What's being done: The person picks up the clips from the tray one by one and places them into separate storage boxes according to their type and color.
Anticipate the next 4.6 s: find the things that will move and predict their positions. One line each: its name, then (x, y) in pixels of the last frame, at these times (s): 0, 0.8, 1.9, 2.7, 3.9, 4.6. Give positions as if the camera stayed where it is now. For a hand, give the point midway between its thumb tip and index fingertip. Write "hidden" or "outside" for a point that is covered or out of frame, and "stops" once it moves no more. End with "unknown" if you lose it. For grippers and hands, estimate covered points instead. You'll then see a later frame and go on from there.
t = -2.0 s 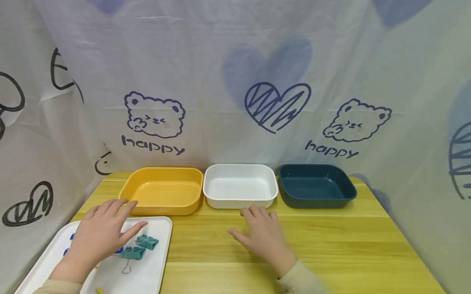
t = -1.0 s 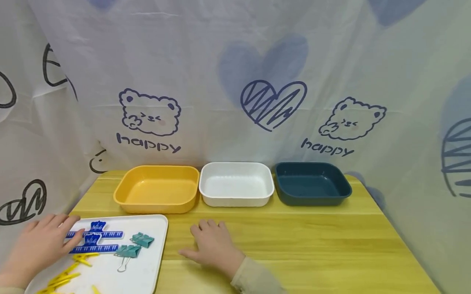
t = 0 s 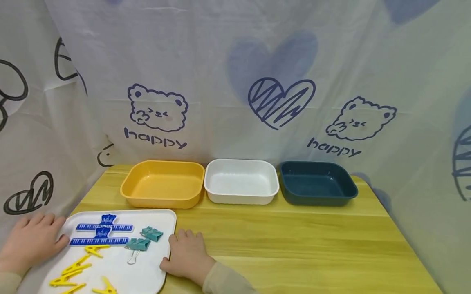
white tray: (107, 252) (120, 252) (155, 251) (189, 252) (235, 250) (248, 250)
left hand: (71, 226) (78, 231) (107, 232) (139, 225) (177, 218) (189, 216)
right hand: (170, 246) (184, 245) (217, 242) (246, 247) (288, 249) (301, 248)

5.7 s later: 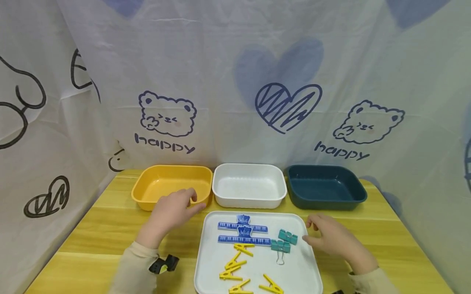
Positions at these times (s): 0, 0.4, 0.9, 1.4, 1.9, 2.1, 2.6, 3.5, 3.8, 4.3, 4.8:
yellow clothespin: (243, 248) (243, 248) (243, 248) (243, 248) (243, 248) (243, 248) (242, 247) (243, 246) (243, 243) (238, 237) (225, 220)
left hand: (200, 202) (183, 184) (151, 171) (148, 174) (150, 179) (150, 181) unknown
right hand: (300, 230) (288, 222) (270, 223) (252, 237) (249, 245) (249, 246) (249, 249) (250, 247) (251, 244) (247, 240) (235, 226)

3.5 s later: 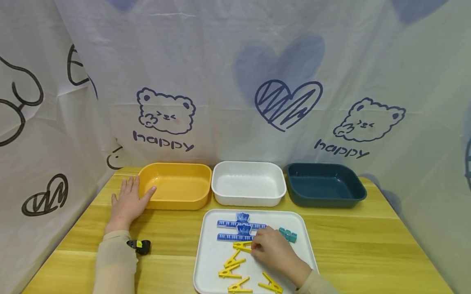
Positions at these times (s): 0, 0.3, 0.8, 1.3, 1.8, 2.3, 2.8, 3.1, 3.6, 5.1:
yellow clothespin: (242, 246) (243, 243) (238, 238) (225, 222) (216, 208) (208, 197) (200, 191) (196, 189) (193, 185) (190, 178)
right hand: (249, 245) (251, 242) (246, 238) (234, 224) (225, 212) (215, 200) (207, 194) (203, 192) (200, 188) (195, 179)

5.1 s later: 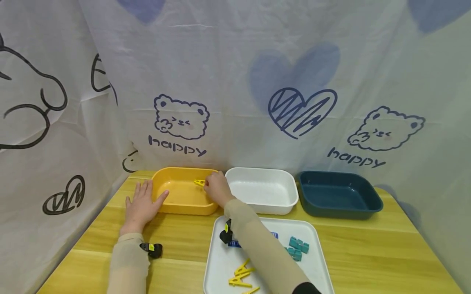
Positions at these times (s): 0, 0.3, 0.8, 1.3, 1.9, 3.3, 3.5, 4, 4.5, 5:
right hand: (206, 185) (208, 184) (209, 183) (208, 184) (207, 184) (224, 183) (231, 186) (248, 202) (262, 221) (266, 243)

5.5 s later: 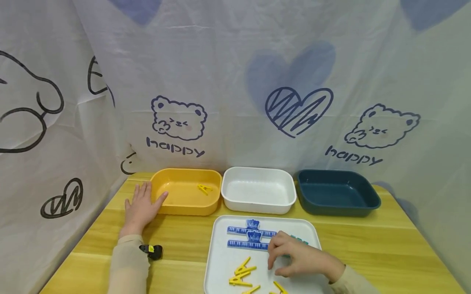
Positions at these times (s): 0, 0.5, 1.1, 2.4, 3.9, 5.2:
yellow clothespin: (280, 290) (280, 290) (279, 290) (265, 273) (224, 221) (197, 189)
right hand: (268, 265) (270, 274) (271, 275) (267, 259) (231, 218) (204, 190)

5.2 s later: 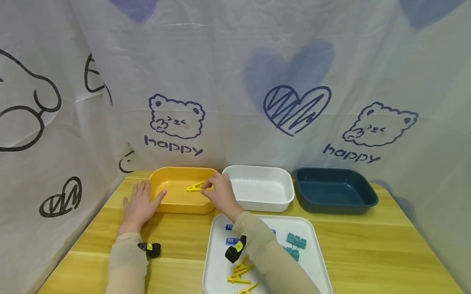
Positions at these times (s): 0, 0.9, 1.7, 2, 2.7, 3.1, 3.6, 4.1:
yellow clothespin: (195, 188) (196, 188) (197, 195) stops

